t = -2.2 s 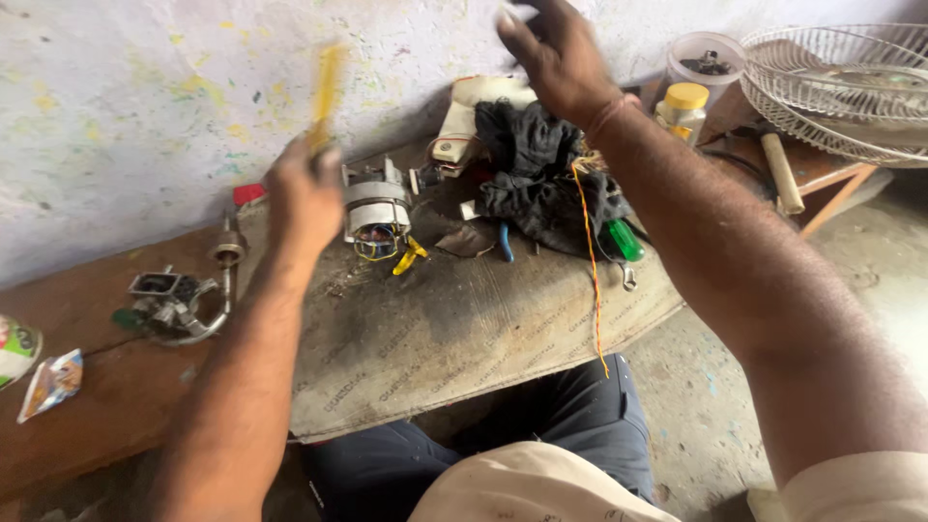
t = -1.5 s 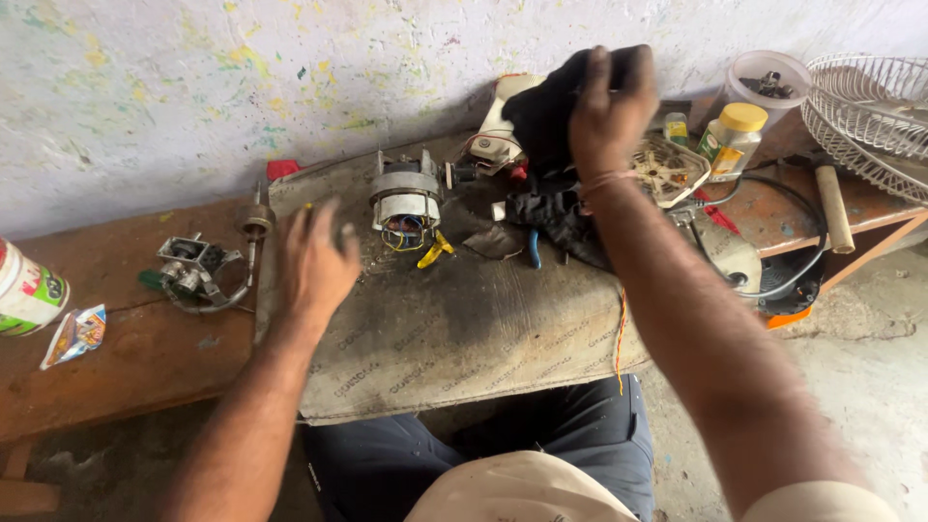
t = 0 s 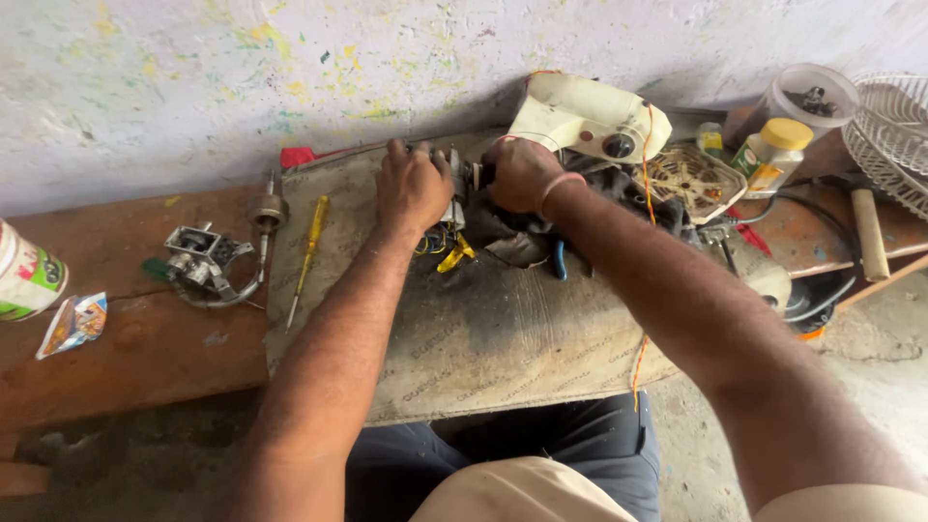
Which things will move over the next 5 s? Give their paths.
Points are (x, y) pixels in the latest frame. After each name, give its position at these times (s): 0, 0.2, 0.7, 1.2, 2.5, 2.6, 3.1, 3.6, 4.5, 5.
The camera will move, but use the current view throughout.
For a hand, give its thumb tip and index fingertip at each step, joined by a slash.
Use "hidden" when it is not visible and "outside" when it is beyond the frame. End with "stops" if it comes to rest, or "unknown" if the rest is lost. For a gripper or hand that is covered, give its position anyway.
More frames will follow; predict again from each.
black cloth: (587, 196) (553, 215) (589, 199) (583, 198) (589, 191) (582, 184) (584, 182) (579, 191) (582, 193) (590, 198)
right hand: (494, 185)/(493, 174) (520, 186)/(511, 174) (491, 205)/(484, 154) (486, 219)/(467, 178) (503, 239)/(489, 212) (517, 192)/(503, 175) (485, 194)/(481, 161) (485, 224)/(483, 188) (505, 229)/(498, 219) (493, 199)/(481, 154)

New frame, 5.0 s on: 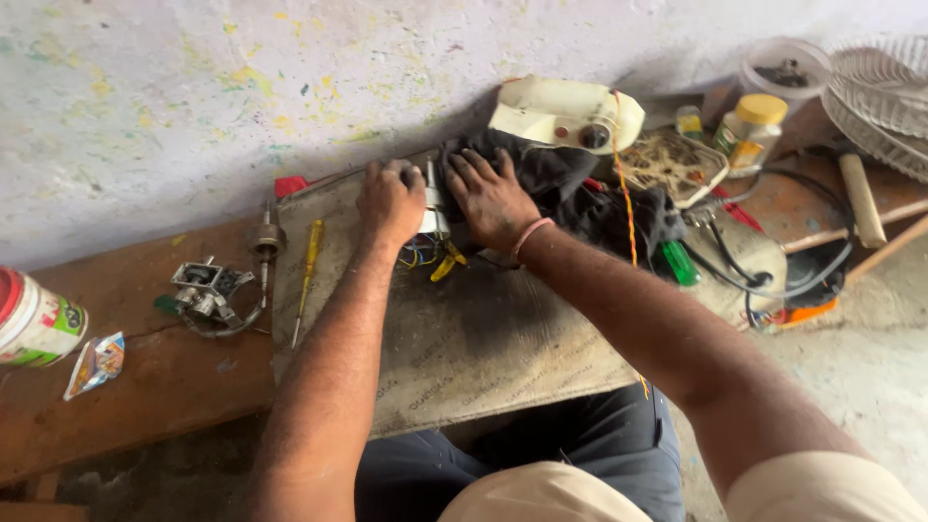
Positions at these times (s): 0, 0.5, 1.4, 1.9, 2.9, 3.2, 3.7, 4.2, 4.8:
yellow-handled screwdriver: (309, 276) (309, 276) (309, 276) (309, 276) (487, 213) (588, 161) (529, 177) stops
black cloth: (566, 191) (561, 172) (585, 185) (605, 173) (637, 182) stops
left hand: (415, 168)/(409, 168) (416, 168)/(407, 167) (416, 168)/(409, 167) (417, 167)/(408, 164) (511, 211)/(503, 177) (465, 182)/(464, 120) (454, 187)/(459, 158) stops
right hand: (470, 203)/(454, 162) (496, 187)/(480, 173) (501, 169)/(506, 151) (524, 184)/(525, 171) (461, 285)/(457, 270) (532, 164)/(533, 163) (488, 175)/(488, 166) stops

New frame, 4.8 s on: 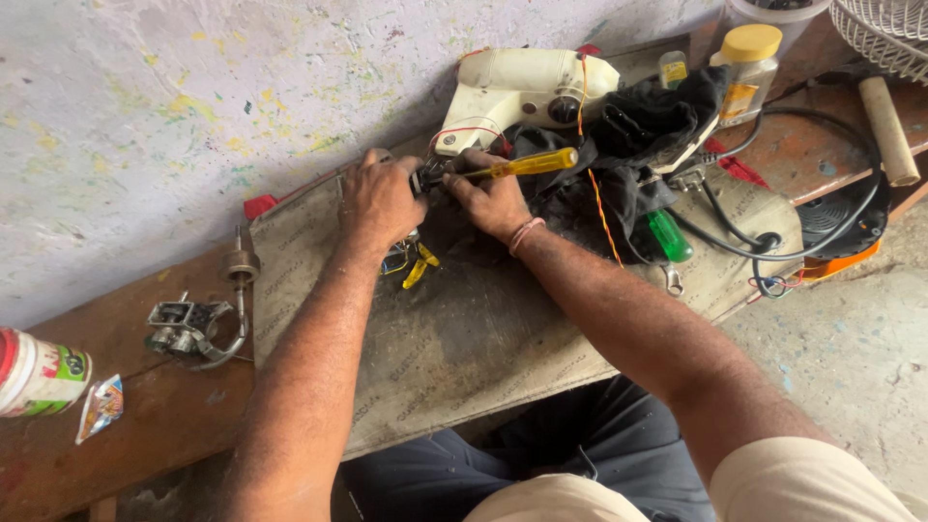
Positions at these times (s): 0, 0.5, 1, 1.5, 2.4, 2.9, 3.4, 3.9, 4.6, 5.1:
yellow-handled screwdriver: (505, 168) (501, 158) (486, 120) (490, 131) (484, 141) (490, 153) (488, 156) (501, 166) (491, 176) (463, 280)
left hand: (420, 199)/(419, 163) (419, 198)/(416, 170) (420, 201)/(411, 180) (420, 200)/(409, 178) (418, 202)/(408, 179) (419, 202)/(407, 180) (420, 207)/(409, 187) (427, 154)/(425, 130) (423, 160)/(429, 153) (409, 130)/(408, 126)
right hand: (448, 180)/(451, 175) (444, 163)/(446, 159) (441, 149)/(442, 150) (437, 154)/(440, 153) (445, 148)/(451, 148) (444, 158)/(452, 158) (443, 159)/(451, 162) (482, 121)/(480, 112) (475, 150)/(470, 131) (485, 244)/(495, 241)

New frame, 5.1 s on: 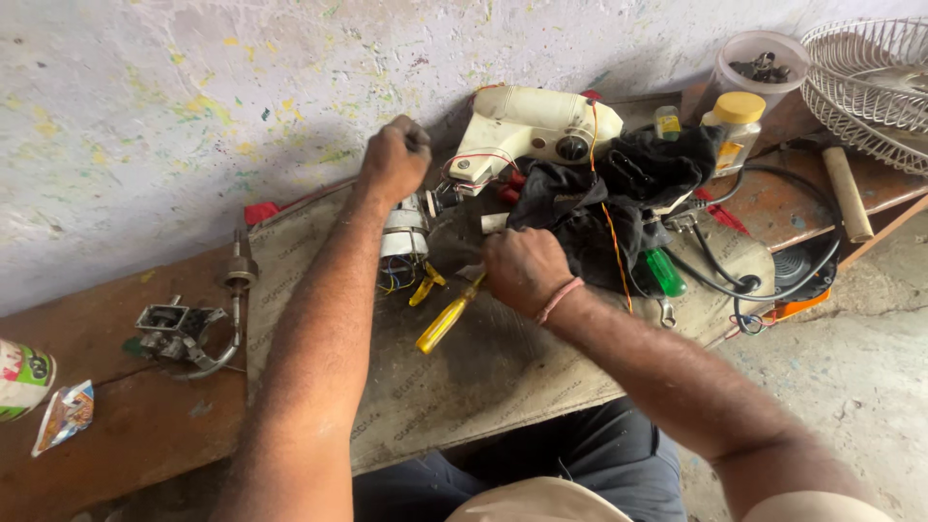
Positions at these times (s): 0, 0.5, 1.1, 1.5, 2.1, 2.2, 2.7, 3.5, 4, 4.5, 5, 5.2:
yellow-handled screwdriver: (468, 296) (466, 276) stops
black cloth: (616, 194) (622, 191) (609, 189) (620, 194) (634, 186) (640, 187) (586, 229) (507, 281) stops
red-handled pliers: (512, 186) (512, 186) (512, 186) (512, 186) (514, 185) (522, 185) (582, 50) (500, 147) (487, 173) (467, 191) (480, 193) (533, 205)
left hand: (425, 146)/(424, 142) (442, 179)/(433, 174) (424, 178)/(434, 175) (434, 176)/(441, 174) (432, 180)/(441, 175) (433, 183)/(439, 175) (434, 180)/(436, 168) (430, 174)/(432, 170) (429, 175)/(430, 170) (436, 177)/(433, 170) (436, 174)/(416, 161) (423, 175)/(415, 164)
right hand: (493, 262)/(502, 260) (543, 234)/(548, 218) (497, 225)/(495, 195) (512, 199)/(513, 196) (515, 198)/(525, 174) (522, 193)/(535, 183) (589, 57)/(569, 29) (481, 196)/(502, 175) (481, 211)/(489, 198) (497, 197)/(490, 168) (494, 217)/(502, 191) (532, 236)/(544, 208)

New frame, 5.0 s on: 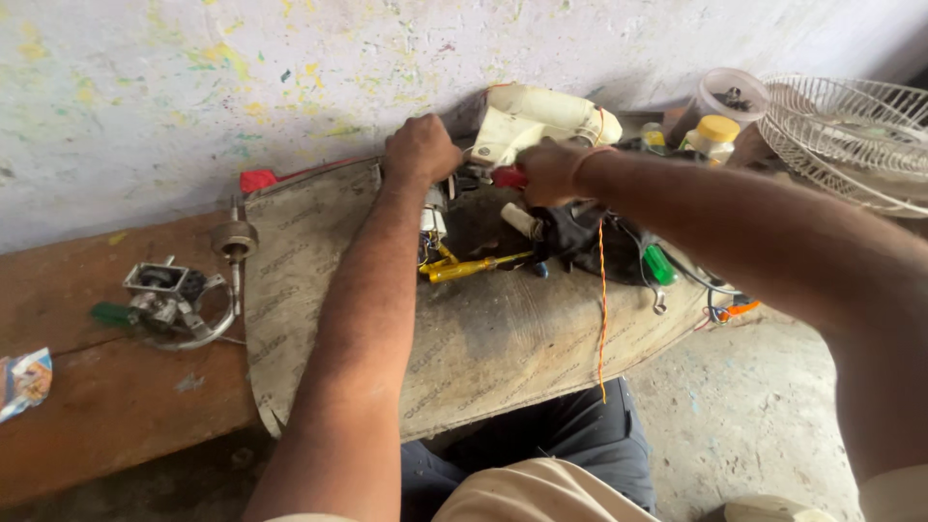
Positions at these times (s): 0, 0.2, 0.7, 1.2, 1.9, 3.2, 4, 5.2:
red-handled pliers: (508, 175) (554, 192) (550, 221) (545, 221) (550, 219) (551, 220) (549, 217) (601, 201)
white capacitor with wires: (519, 219) (519, 219) (519, 219) (519, 219) (519, 219) (519, 219) (519, 219) (501, 186)
left hand: (460, 155)/(439, 141) (445, 155)/(435, 144) (437, 138)/(427, 134) unknown
right hand: (518, 199)/(523, 178) (550, 221)/(559, 198) (558, 238)/(568, 211) (556, 237)/(566, 210) (564, 238)/(567, 209) (566, 243)/(569, 209) (568, 236)/(567, 207) (590, 219)/(606, 202)

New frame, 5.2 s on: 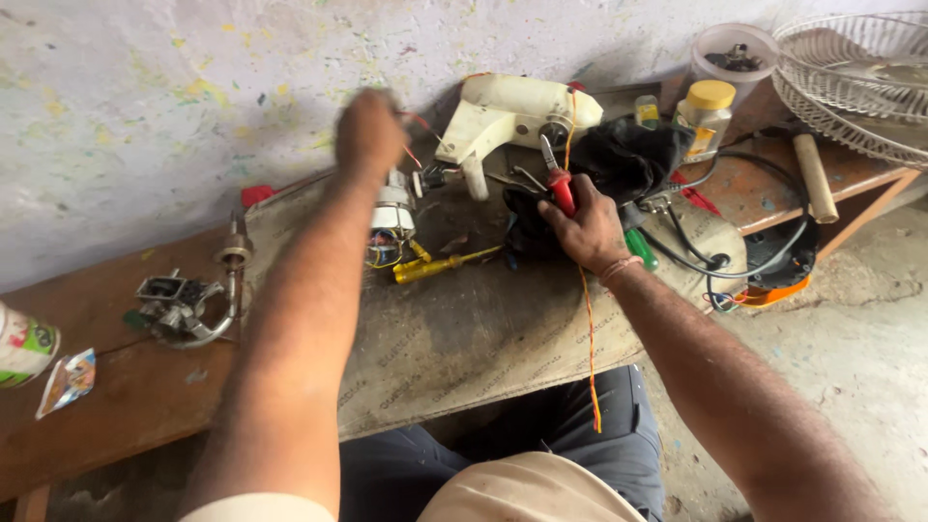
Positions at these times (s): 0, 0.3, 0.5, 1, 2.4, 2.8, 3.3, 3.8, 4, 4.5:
red-handled pliers: (560, 186) (546, 188) (522, 201) (529, 211) stops
white capacitor with wires: (476, 178) (436, 169) (469, 194) (430, 210) (259, 268) stops
left hand: (409, 130)/(397, 121) (400, 130)/(395, 129) (428, 120)/(423, 120) (415, 139)/(414, 141) (222, 177)/(216, 154) (353, 256)/(307, 219) (349, 263)/(320, 234) (346, 262)/(323, 239) (347, 262)/(324, 240) (361, 274)/(349, 253)
right hand: (545, 206)/(564, 186) (531, 216)/(556, 198) (519, 225)/(542, 196) (436, 190)/(446, 160) (324, 290)/(316, 262) (467, 216)/(446, 179) (456, 212)/(449, 182) (567, 108)/(558, 100) (681, 38)/(669, 45) (623, 145)/(624, 130)

